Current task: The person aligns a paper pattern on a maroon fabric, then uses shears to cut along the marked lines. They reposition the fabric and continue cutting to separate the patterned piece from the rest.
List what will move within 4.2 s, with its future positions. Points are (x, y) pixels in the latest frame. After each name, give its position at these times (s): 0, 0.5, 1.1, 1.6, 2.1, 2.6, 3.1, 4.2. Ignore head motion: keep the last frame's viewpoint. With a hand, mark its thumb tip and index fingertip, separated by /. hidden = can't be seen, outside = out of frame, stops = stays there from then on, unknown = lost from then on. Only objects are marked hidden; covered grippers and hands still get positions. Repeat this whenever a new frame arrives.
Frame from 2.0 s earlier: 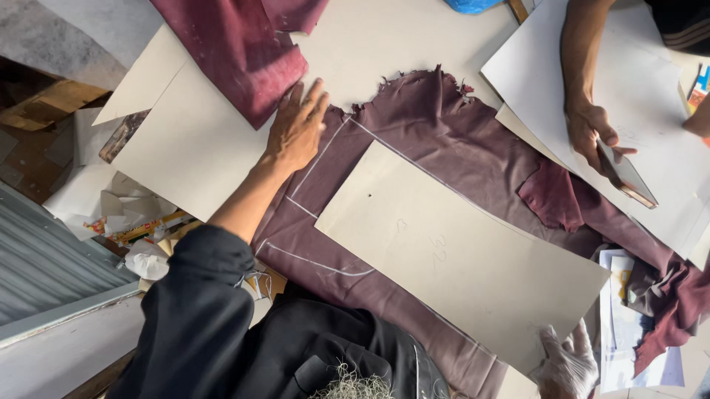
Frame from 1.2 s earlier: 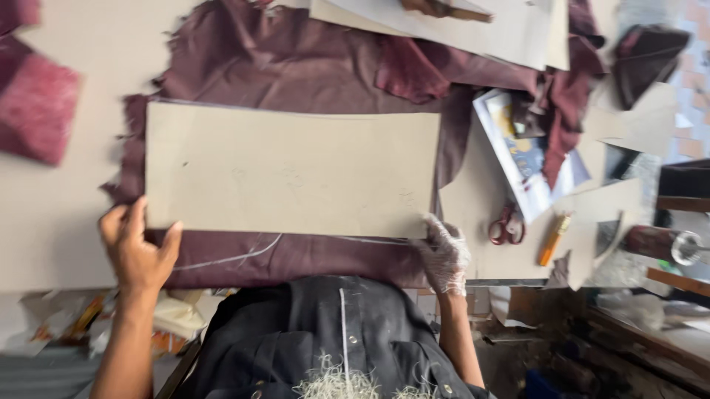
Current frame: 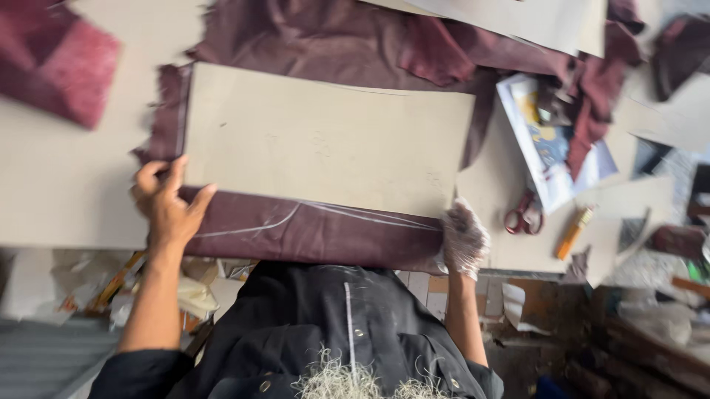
beige paper pattern: (325, 142) (312, 145) (303, 152) (326, 144) (316, 147) (322, 144) stops
left hand: (215, 192)/(187, 165) (201, 201)/(173, 181) (199, 202)/(179, 185) (243, 174)/(212, 135) (250, 183)/(220, 143) (256, 199)/(227, 144) (267, 213)/(246, 147) (224, 140)/(235, 127)
right hand: (444, 215)/(457, 203) (441, 211)/(452, 199) (467, 199)/(473, 187) (527, 123)/(526, 126) (421, 147)/(428, 140) (191, 81)/(202, 74) (182, 81)/(194, 83) (194, 186)/(199, 183)

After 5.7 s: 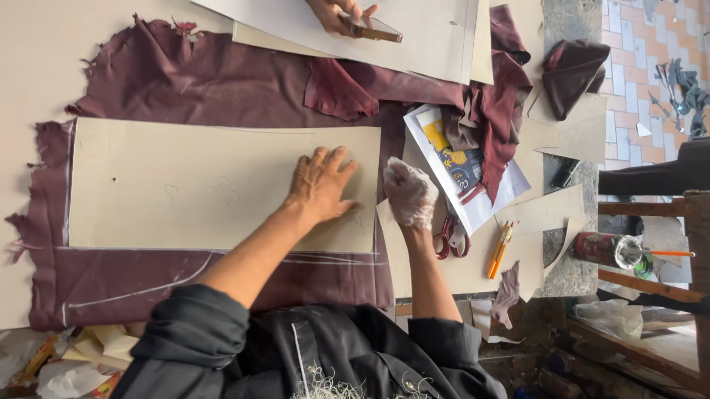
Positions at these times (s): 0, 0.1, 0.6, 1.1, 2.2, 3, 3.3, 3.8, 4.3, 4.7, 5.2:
beige paper pattern: (225, 186) (225, 186) (225, 186) (225, 186) (225, 186) (225, 186) (225, 186) (225, 186) (306, 205) (603, 196) (538, 131)
large maroon fabric with chalk outline: (227, 105) (227, 105) (227, 105) (227, 105) (227, 105) (227, 105) (227, 105) (227, 105) (227, 105) (227, 105) (264, 181)
small tailor's chalk: hidden hidden hidden hidden (160, 123) (369, 140) hidden hidden hidden hidden (498, 187)
left hand: (352, 206)/(351, 163) (361, 207)/(363, 155) (357, 201)/(352, 149) (350, 208)/(359, 138) (127, 201)/(98, 166) (145, 202)/(123, 173) (138, 198)/(122, 179) (141, 170)/(122, 148) (104, 184)/(86, 158) (90, 229)/(70, 224) (111, 222)/(90, 224)
right hand: (390, 170)/(389, 164) (387, 156)/(389, 157) (382, 122)/(383, 111) (371, 250)/(370, 244) (86, 137)/(81, 124) (353, 142)/(348, 135) (416, 154)/(416, 140) (375, 232)/(375, 227) (432, 256)/(424, 247) (569, 323)/(572, 316) (514, 229)/(540, 224)

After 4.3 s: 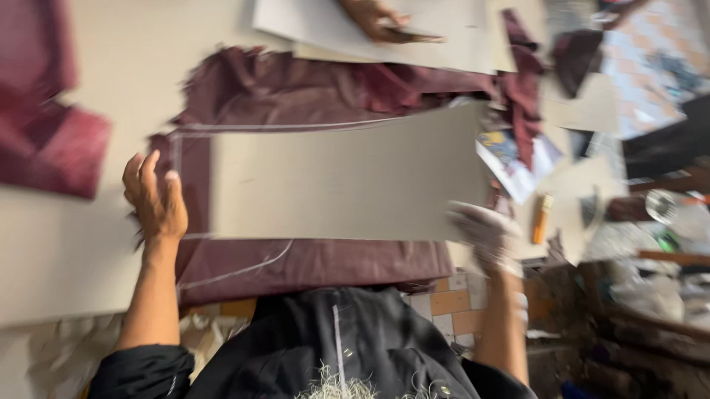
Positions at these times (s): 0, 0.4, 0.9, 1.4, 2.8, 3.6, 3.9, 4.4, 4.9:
beige paper pattern: (349, 183) (624, 141) (553, 97) (535, 116) stops
large maroon fabric with chalk outline: (305, 111) (305, 111) (304, 173) (309, 188) (314, 211) (289, 235) (289, 236) (288, 242) (282, 249)
red-handled shears: (501, 202) (501, 202) (501, 202) (501, 202) (501, 250) (478, 278) (454, 281) (435, 276) (404, 270)
left hand: (174, 180)/(157, 159) (161, 226)/(144, 222) (176, 219)/(159, 222) (181, 234)/(150, 228) (494, 256)/(495, 253) (410, 303)/(398, 291) (408, 301)/(402, 301) (403, 296)/(394, 292) (402, 297)/(398, 295)
right hand: (471, 218)/(461, 212) (611, 270)/(612, 264) (543, 188)/(568, 181) (517, 217)/(521, 210) (496, 282)/(501, 288) (503, 287)/(509, 293) (481, 287)/(489, 288) (462, 282)/(473, 286) (431, 285)/(447, 281)

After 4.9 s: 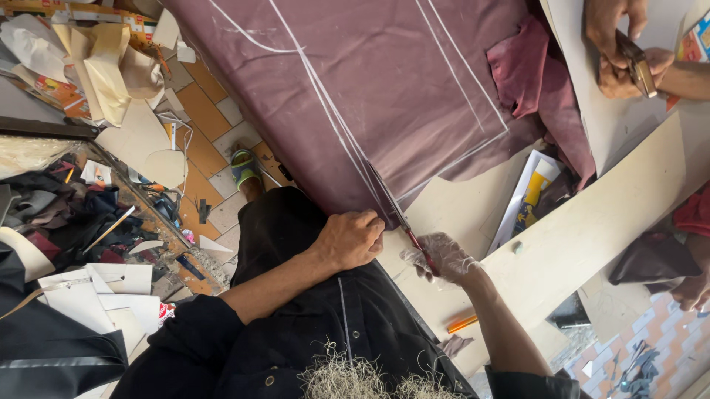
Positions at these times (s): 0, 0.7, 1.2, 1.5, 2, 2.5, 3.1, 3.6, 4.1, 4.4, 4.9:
large maroon fabric with chalk outline: (366, 78) (369, 64) (357, 43) (356, 33) (348, 29) (341, 31) (341, 31) (341, 31) (400, 71) (425, 67) (425, 67)
maroon fabric offcut with curved chalk line: hidden hidden hidden hidden hidden hidden hidden hidden hidden (320, 108) outside
red-handled shears: (402, 219) (386, 187) (365, 146) (364, 141) (349, 111) (331, 87) (322, 69) (314, 51) (364, 117) (482, 206) (462, 254)
left hand: (375, 237)/(374, 232) (380, 236)/(379, 233) (380, 243)/(384, 227) (380, 244)/(386, 232) (397, 241)/(401, 235) (411, 243)/(420, 243) (422, 254)/(430, 254) (427, 260)/(435, 260) (387, 225)/(389, 222) (366, 147)/(378, 125) outside
right hand: (403, 254)/(414, 264) (389, 208)/(399, 224) (372, 172)/(386, 192) (368, 167)/(384, 184) (355, 141)/(369, 159) (340, 121)/(354, 139) (323, 108)/(342, 127) (311, 82)/(328, 97) (405, 140)/(396, 140) (453, 225)/(447, 232) (429, 263)/(423, 272)

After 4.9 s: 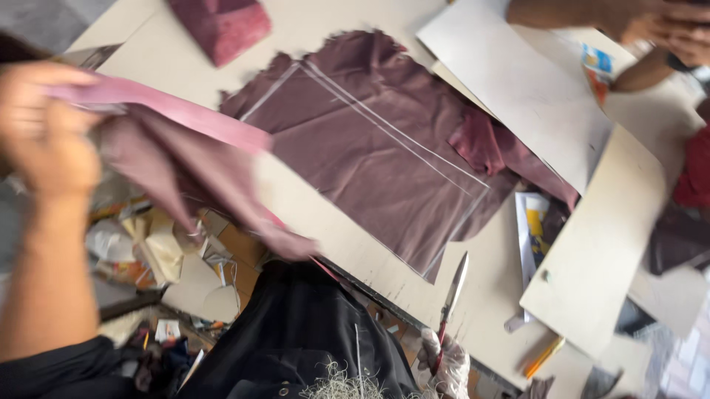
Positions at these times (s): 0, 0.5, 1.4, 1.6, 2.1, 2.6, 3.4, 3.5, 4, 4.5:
large maroon fabric with chalk outline: (372, 155) (372, 155) (362, 177) (362, 183) (365, 179) (369, 183) (363, 183) (362, 182) (363, 180) (319, 191)
maroon fabric offcut with curved chalk line: (183, 161) (219, 83) (98, 151) stops
red-handled shears: (447, 313) (417, 366) (432, 349) (431, 349) (431, 346) (449, 326) (471, 285) (474, 283) (486, 266) (434, 322)
left hand: (95, 109)/(103, 97) (246, 142)/(254, 107) (430, 299)/(434, 300) (430, 302)/(433, 301) (431, 300)/(435, 299) (433, 301)/(441, 300) (432, 308)/(440, 305) (433, 308)/(440, 304) (432, 306)/(439, 305) (320, 311)/(318, 305)
right hand: (424, 329)/(423, 339) (397, 381)/(390, 398) (417, 356)/(408, 378) (417, 357)/(405, 367) (415, 357)/(409, 377) (434, 330)/(427, 362) (459, 284)/(456, 320) (461, 283)/(455, 318) (475, 270)/(463, 303) (440, 351)/(435, 371)

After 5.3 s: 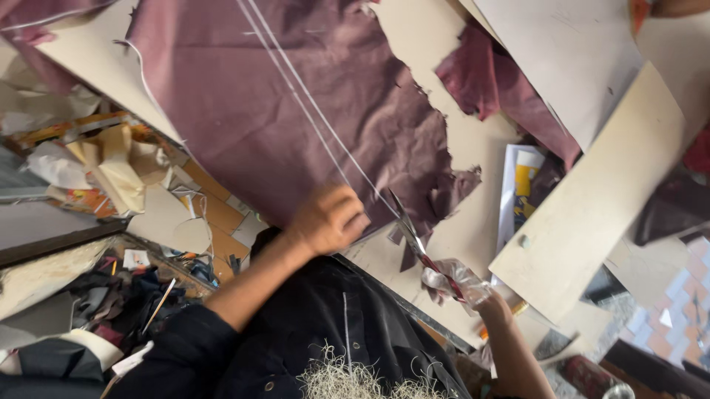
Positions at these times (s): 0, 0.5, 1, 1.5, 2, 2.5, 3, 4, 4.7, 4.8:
large maroon fabric with chalk outline: (294, 111) (293, 130) (294, 127) (293, 122) (297, 118) (297, 112) (287, 100) (283, 112) (297, 113) (296, 113)
red-handled shears: (417, 246) (417, 249) (413, 244) (398, 223) (386, 203) (372, 181) (352, 155) (330, 129) (317, 109) (309, 91)
left hand: (368, 218)/(357, 212) (361, 240)/(353, 227) (361, 232)/(357, 228) (360, 231)/(358, 228) (362, 235)/(362, 231) (360, 235)/(360, 228) (360, 239)/(360, 226) (356, 241)/(367, 234) (359, 246)/(369, 244) (361, 247)/(370, 244)
right hand: (424, 274)/(427, 287) (429, 275)/(434, 283) (420, 271)/(426, 280) (407, 256)/(406, 262) (384, 235)/(393, 245) (371, 212)/(392, 227) (350, 189)/(366, 205) (331, 164)/(337, 171) (317, 129)/(327, 144) (314, 122)/(324, 135)

